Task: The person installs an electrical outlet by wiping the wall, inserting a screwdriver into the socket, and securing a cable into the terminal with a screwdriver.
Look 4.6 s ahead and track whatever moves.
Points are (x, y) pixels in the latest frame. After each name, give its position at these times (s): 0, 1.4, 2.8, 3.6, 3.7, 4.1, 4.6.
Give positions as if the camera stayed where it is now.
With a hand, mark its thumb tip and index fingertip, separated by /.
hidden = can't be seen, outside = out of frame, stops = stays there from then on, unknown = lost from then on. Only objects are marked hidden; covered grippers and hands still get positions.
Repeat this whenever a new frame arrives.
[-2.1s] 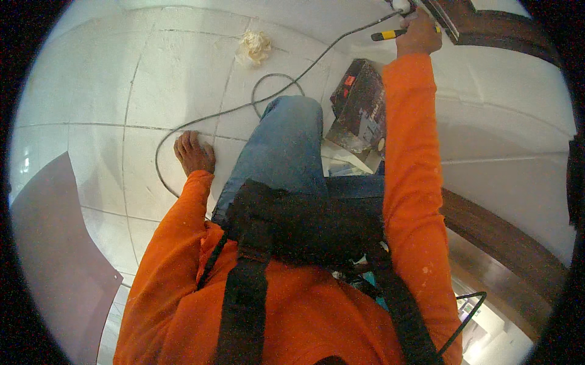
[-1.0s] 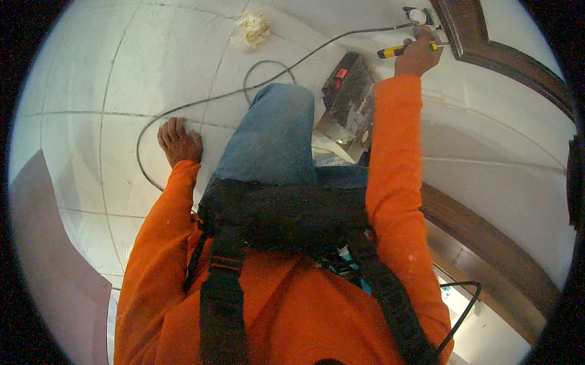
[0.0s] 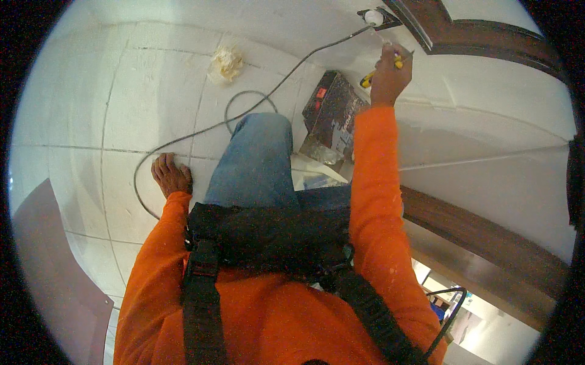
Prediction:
yellow and black utility knife: (382, 71) (325, 69) hidden (338, 75) (335, 73) (329, 64) (320, 51)
strip of whitish masking tape: (384, 38) (343, 35) (353, 21) (353, 21) (350, 17) (345, 15) (345, 20)
left hand: (181, 166)/(170, 154) (303, 12)/(300, 15) (343, 10)/(349, 16) (348, 18)/(348, 19) (345, 13)/(347, 16) (338, 7)/(346, 13) (330, 2)/(333, 5)
right hand: (387, 46)/(391, 47) (345, 48)/(338, 44) (357, 36)/(361, 32) (348, 34)/(356, 30) (347, 33)/(356, 29) (343, 40)/(346, 35) (352, 36)/(341, 32)

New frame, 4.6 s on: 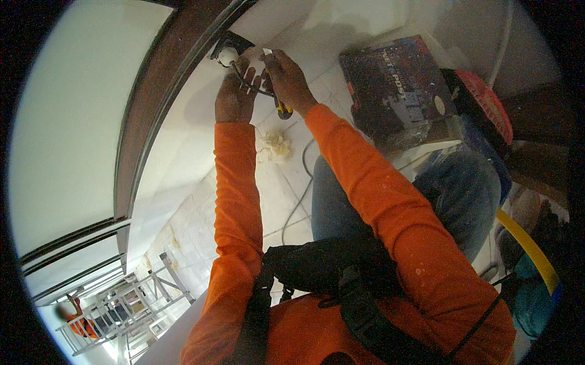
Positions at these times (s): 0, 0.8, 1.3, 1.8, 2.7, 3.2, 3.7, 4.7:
yellow and black utility knife: (277, 94) (289, 55) (263, 69) (263, 67) (261, 65) (270, 57) (278, 49) (290, 73)
strip of whitish masking tape: (253, 57) (260, 53) (247, 67) (246, 66) (245, 64) (251, 57) stops
left hand: (229, 73)/(238, 61) (245, 68)/(250, 67) (238, 78)/(246, 72) (235, 80)/(242, 71) (241, 75)/(246, 68) (257, 68)/(254, 61) (261, 62)/(260, 50) (253, 77)/(258, 70)
right hand: (269, 58)/(267, 62) (290, 63)/(288, 51) (262, 72)/(259, 57) (261, 73)/(259, 57) (264, 71)/(255, 56) (272, 63)/(262, 49) (281, 58)/(269, 43) (253, 49)/(271, 62)

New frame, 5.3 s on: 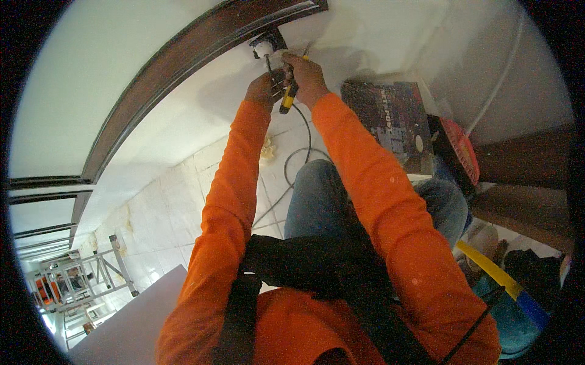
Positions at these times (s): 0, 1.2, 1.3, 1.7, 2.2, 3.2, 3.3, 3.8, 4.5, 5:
yellow and black utility knife: (292, 89) (305, 93) (307, 95) (316, 107) (315, 114) (257, 111) (252, 109) (253, 102) (251, 101) (239, 113)
strip of whitish masking tape: (278, 64) (272, 72) (268, 76) hidden hidden hidden hidden hidden hidden hidden
small piece of whitish masking tape: hidden hidden hidden hidden hidden hidden hidden (275, 64) (273, 62) (259, 68)
left hand: (276, 74)/(281, 70) (264, 66)/(269, 62) (260, 67)/(267, 64) (245, 79)/(250, 82) (233, 111)/(231, 110) (235, 200)/(228, 198) (233, 212)/(225, 210) (230, 274)/(221, 283) (240, 266)/(233, 273) (250, 258)/(243, 266)
right hand: (284, 54)/(284, 63) (296, 69)/(295, 75) (296, 71)/(296, 76) (306, 80)/(305, 84) (313, 80)/(313, 85) (257, 89)/(257, 87) (256, 87)/(257, 85) (266, 73)/(269, 72) (268, 72)/(271, 66) (251, 80)/(250, 81)

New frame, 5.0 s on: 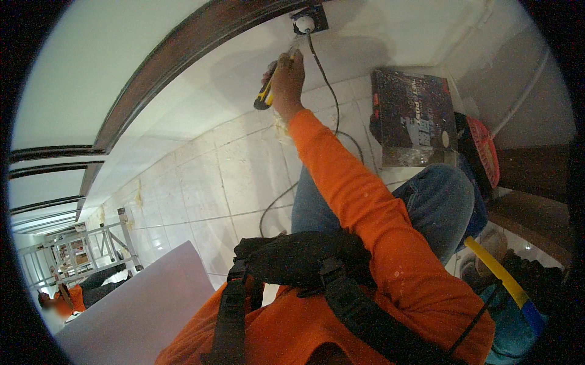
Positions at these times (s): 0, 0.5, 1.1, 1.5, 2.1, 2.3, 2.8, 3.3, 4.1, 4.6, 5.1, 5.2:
yellow and black utility knife: (270, 87) (287, 57) (295, 39) (296, 37) (296, 36) (295, 35) (300, 37) (303, 43) (305, 39) (308, 55) (304, 45) (305, 46)
left hand: (262, 238)/(254, 245) (277, 237)/(271, 245) (286, 235)/(281, 244) (287, 234)/(283, 245) (286, 233)/(283, 244) (287, 234)/(284, 244) (288, 232)/(291, 243) (287, 234)/(283, 244) (290, 237)/(279, 240) (290, 234)/(280, 246) stops
right hand: (285, 55)/(284, 56) (280, 60)/(286, 51) (288, 43)/(298, 32) (290, 40)/(298, 30) (290, 42)/(299, 28) (291, 42)/(299, 27) (295, 45)/(304, 37) (298, 47)/(304, 38) (298, 45)/(306, 32) (302, 59)/(309, 50) (297, 50)/(306, 38) (298, 52)/(306, 42)

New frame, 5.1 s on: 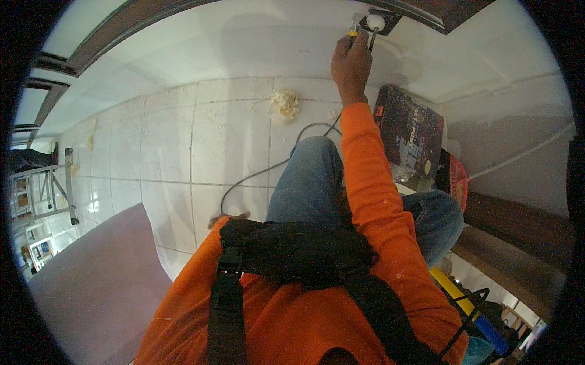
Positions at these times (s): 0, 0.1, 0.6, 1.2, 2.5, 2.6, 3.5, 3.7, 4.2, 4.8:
yellow and black utility knife: (353, 36) (351, 38) (350, 50) (358, 29) (404, 75) (396, 67) (387, 38) (382, 38) (379, 38) (390, 79)
left hand: (250, 217)/(235, 226) (250, 217)/(235, 226) (252, 215)/(237, 224) (250, 216)/(234, 224) (246, 216)/(229, 220) (244, 216)/(227, 220) (242, 218)/(225, 222) (241, 219)/(224, 223) (241, 216)/(218, 219) (348, 48)/(343, 51)
right hand: (346, 38)/(357, 32) (343, 40)/(353, 35) (344, 51)/(352, 46) (349, 29)/(362, 24) (418, 66)/(406, 61) (396, 63)/(404, 62) (380, 40)/(388, 35) (373, 39)/(382, 35) (369, 40)/(378, 36) (383, 81)/(392, 79)

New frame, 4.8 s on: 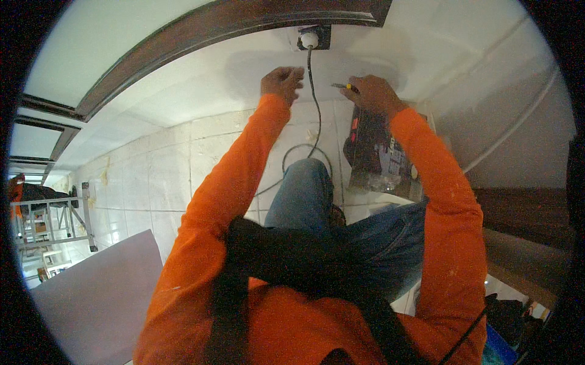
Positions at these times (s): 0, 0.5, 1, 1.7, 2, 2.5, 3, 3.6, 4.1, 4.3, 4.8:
yellow and black utility knife: (352, 89) (353, 91) (355, 92) (357, 93) (362, 95) (365, 95) (367, 97) stops
small piece of whitish masking tape: hidden hidden hidden hidden hidden hidden (296, 51) (290, 53) (287, 51) (285, 52) (280, 60)
left hand: (301, 70)/(300, 73) (301, 49)/(298, 58) (299, 53)/(300, 55) (298, 56)/(301, 56) (294, 59)/(297, 64) (297, 51)/(299, 53) (298, 56)/(302, 56) (297, 52)/(289, 58) (295, 57)/(287, 56) (291, 58)/(286, 59) (292, 60)/(280, 57)
right hand: (344, 92)/(356, 88) (345, 95)/(355, 91) (346, 96)/(357, 93) (349, 97)/(361, 94) (355, 98)/(366, 96) (358, 98)/(367, 95) (359, 100)/(370, 99) (359, 101)/(369, 97) stops

